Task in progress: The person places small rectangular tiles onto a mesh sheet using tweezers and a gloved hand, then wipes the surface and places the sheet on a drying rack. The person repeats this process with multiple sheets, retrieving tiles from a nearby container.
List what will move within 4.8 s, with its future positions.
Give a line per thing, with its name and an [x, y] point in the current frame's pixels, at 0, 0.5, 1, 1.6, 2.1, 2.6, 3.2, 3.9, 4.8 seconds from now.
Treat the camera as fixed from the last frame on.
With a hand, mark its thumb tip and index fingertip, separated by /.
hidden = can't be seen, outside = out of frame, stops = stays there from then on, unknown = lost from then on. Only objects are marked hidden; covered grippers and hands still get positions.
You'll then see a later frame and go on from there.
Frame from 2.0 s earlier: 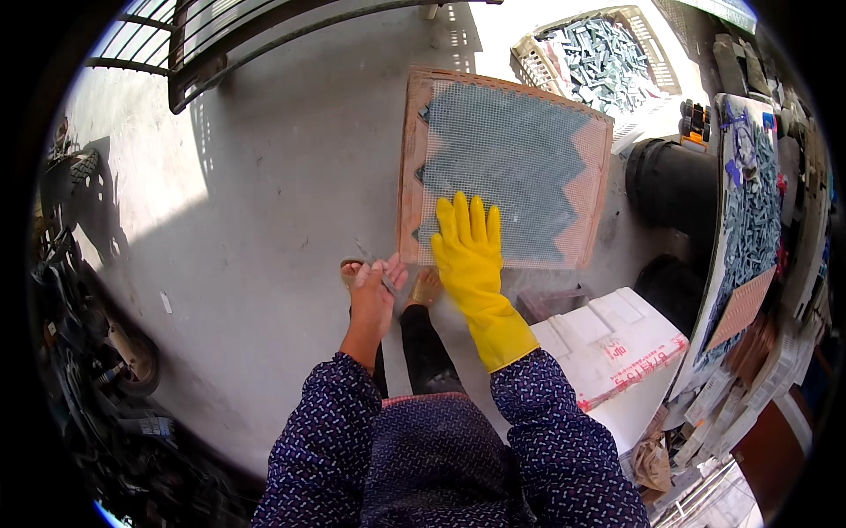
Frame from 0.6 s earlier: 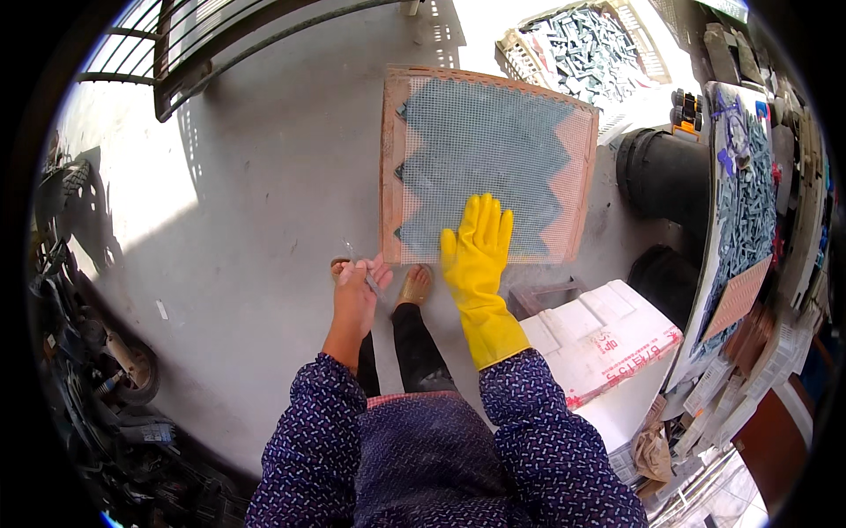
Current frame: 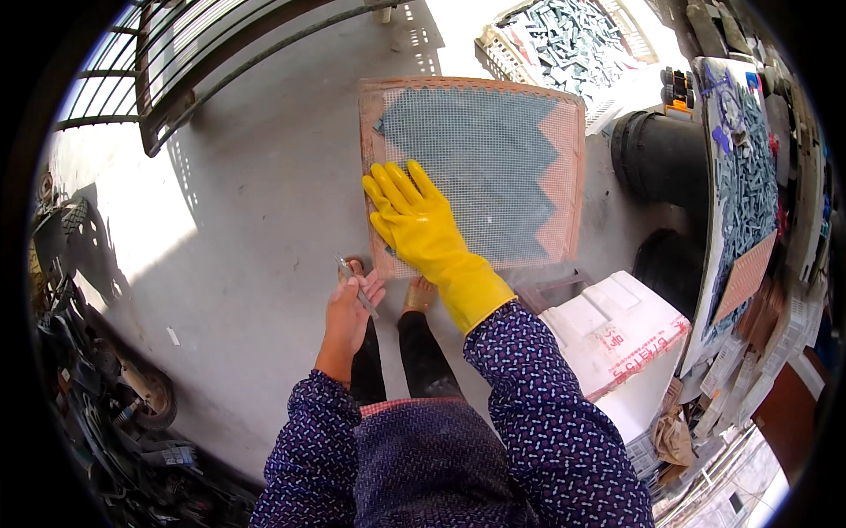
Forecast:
metal tweezers: [356, 286] [330, 228] [327, 229] [321, 198] [315, 167] hidden hidden hidden hidden
orange tray of mesh-covered tiles: [472, 176] [472, 176] [472, 176] [472, 176] [467, 173] [484, 183] [497, 301] hidden hidden
left hand: [351, 277]/[361, 280] [352, 232]/[351, 230] [347, 232]/[351, 226] [339, 201]/[342, 195] [331, 167]/[338, 171] [356, 161]/[367, 158] [333, 328]/[328, 325] unknown
right hand: [387, 220]/[379, 187] [408, 187]/[409, 147] [399, 218]/[421, 182] [433, 239]/[461, 211] [402, 365]/[406, 346] [452, 375]/[451, 361] [524, 421]/[524, 389] [679, 420]/[682, 372] [735, 447]/[725, 397]

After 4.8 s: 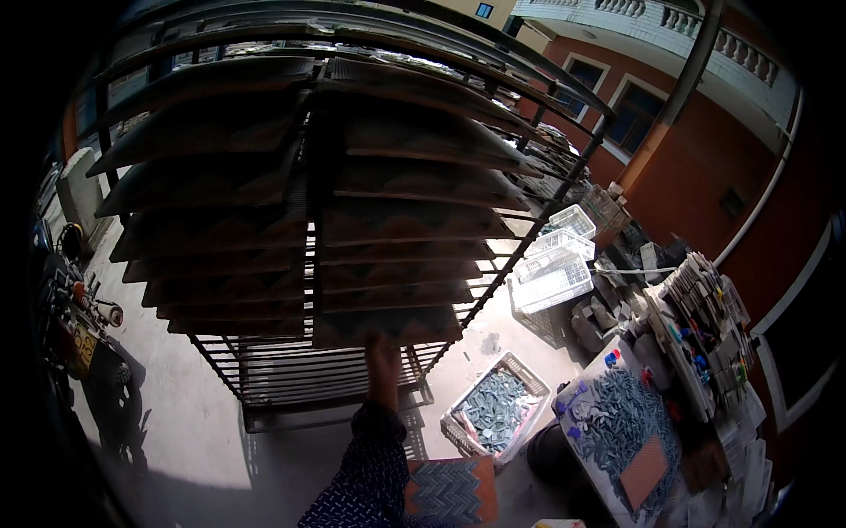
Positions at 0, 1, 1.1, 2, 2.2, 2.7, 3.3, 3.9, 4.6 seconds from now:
metal tweezers: hidden [419, 435] [433, 458] outside outside outside outside outside outside
left hand: [386, 339]/[383, 332] [420, 429]/[429, 443] [435, 451]/[439, 465] outside outside outside outside outside outside
right hand: [541, 519]/[540, 515] outside outside outside outside outside outside outside outside

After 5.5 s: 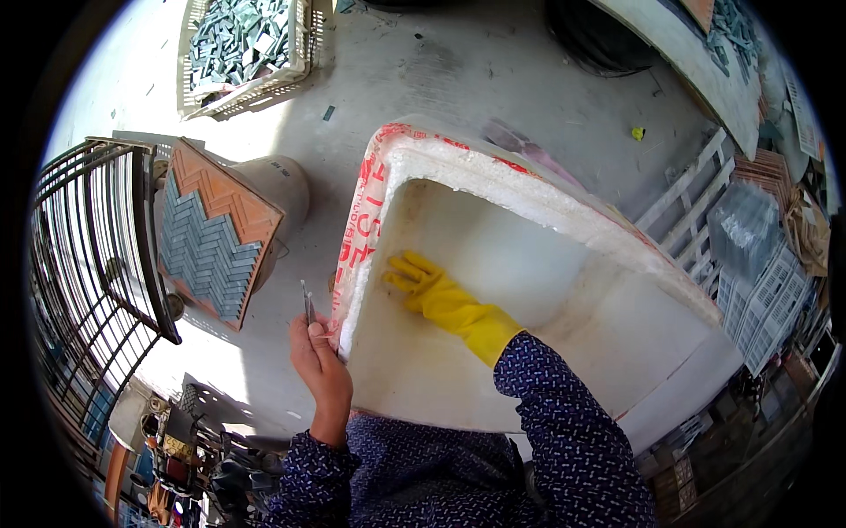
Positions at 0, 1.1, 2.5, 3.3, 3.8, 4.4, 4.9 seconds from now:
metal tweezers: [308, 305] [319, 285] [318, 274] [438, 321] [525, 226] [495, 217] [478, 212]
left hand: [313, 322]/[323, 319] [322, 301]/[332, 303] [319, 293]/[330, 294] [438, 331]/[434, 318] [514, 234]/[501, 238] [486, 229]/[477, 239] [472, 229]/[465, 242]
right hand: [411, 303]/[386, 279] [442, 214]/[446, 189] [487, 261]/[485, 232] [564, 273]/[581, 252] [598, 280]/[619, 271] [540, 237]/[539, 232] [552, 240]/[576, 228]

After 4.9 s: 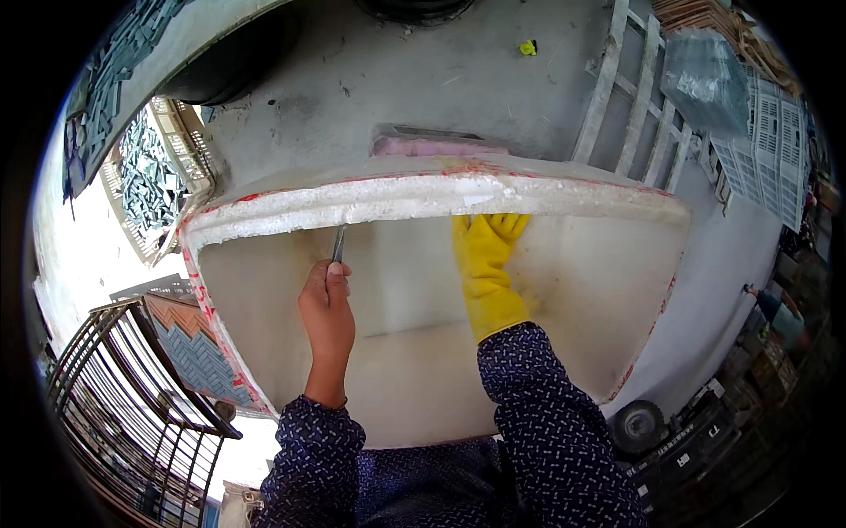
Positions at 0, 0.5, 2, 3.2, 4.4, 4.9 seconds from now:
metal tweezers: [337, 247] [453, 243] [446, 265] [255, 475] [313, 469] [314, 467]
white mesh sheet: hidden [448, 265] [457, 244] [216, 468] [222, 353] [222, 352]
left hand: [334, 266]/[345, 276] [449, 248]/[438, 255] [433, 269]/[425, 273] [258, 483]/[265, 479] [310, 475]/[323, 474] [313, 473]/[323, 471]
right hand: [459, 217]/[477, 191] [548, 251]/[557, 231] [477, 285]/[480, 263] outside/[191, 527] [194, 327]/[200, 331] [193, 326]/[199, 330]

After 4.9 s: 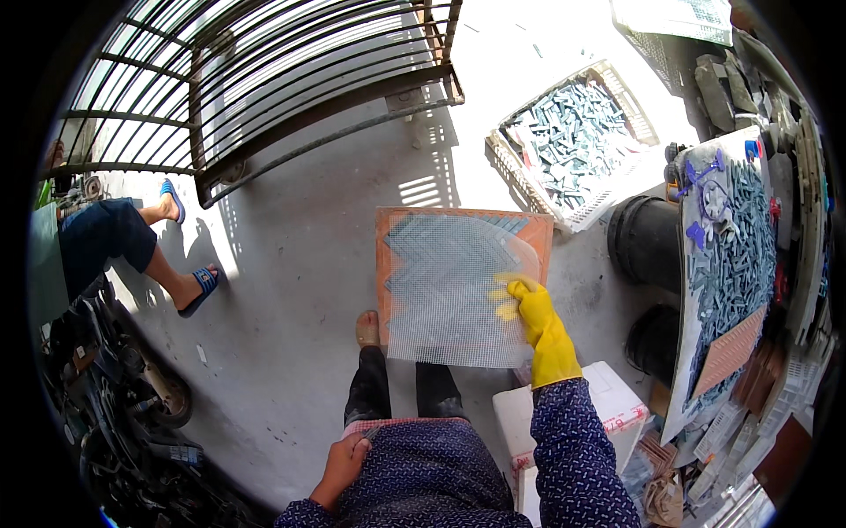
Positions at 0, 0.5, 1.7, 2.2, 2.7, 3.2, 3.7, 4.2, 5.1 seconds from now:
metal tweezers: [369, 436] [368, 431] [373, 425] [362, 421] [343, 416] [339, 413] [336, 405] [328, 395] [340, 401]
white mesh sheet: [459, 292] [461, 288] [460, 278] stops
left hand: [364, 441]/[368, 445] [364, 436]/[366, 440] [366, 433]/[368, 438] [353, 429]/[356, 434] [335, 423]/[339, 429] [330, 419]/[332, 428] [329, 412]/[330, 423] [322, 403]/[323, 415] [334, 406]/[337, 418]
right hand: [514, 284]/[500, 280] [509, 287]/[499, 283] [432, 274]/[439, 236] [394, 252]/[411, 219] [393, 288]/[405, 256] [415, 305]/[434, 276] [474, 287]/[499, 263] [447, 281]/[460, 250] [404, 263]/[413, 234]

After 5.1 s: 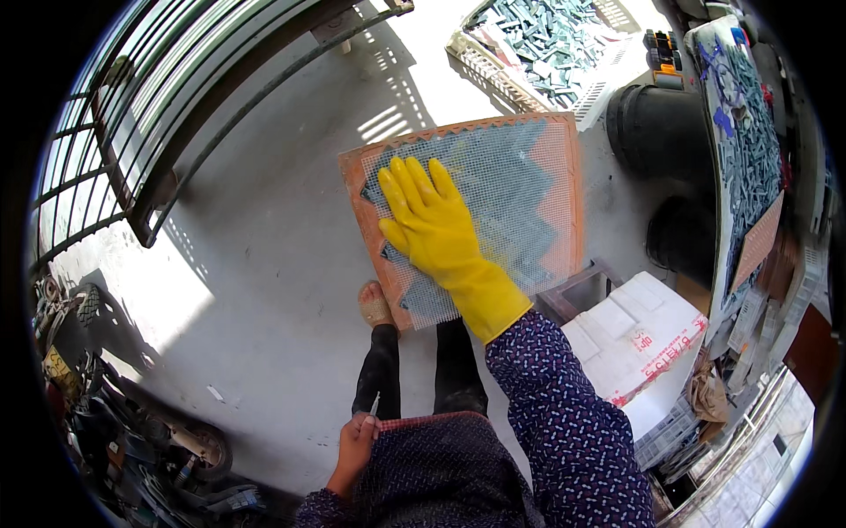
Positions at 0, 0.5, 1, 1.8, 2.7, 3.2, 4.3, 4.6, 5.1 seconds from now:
metal tweezers: [374, 407] [348, 297] [359, 281] [354, 284] [361, 279] [363, 278] [363, 280] [355, 277] [351, 283]
left hand: [370, 415]/[378, 427] [369, 299]/[373, 292] [377, 282]/[381, 275] [373, 286]/[373, 282] [381, 282]/[384, 279] [381, 280]/[383, 277] [380, 284]/[384, 280] [375, 283]/[377, 280] [369, 283]/[372, 281]
right hand: [399, 218]/[400, 177] [420, 158]/[439, 118] [461, 165]/[488, 132] [432, 280]/[428, 271] [380, 240]/[381, 199] [378, 247]/[373, 208] [424, 269]/[432, 228] [380, 171]/[390, 122] [386, 267]/[377, 223]

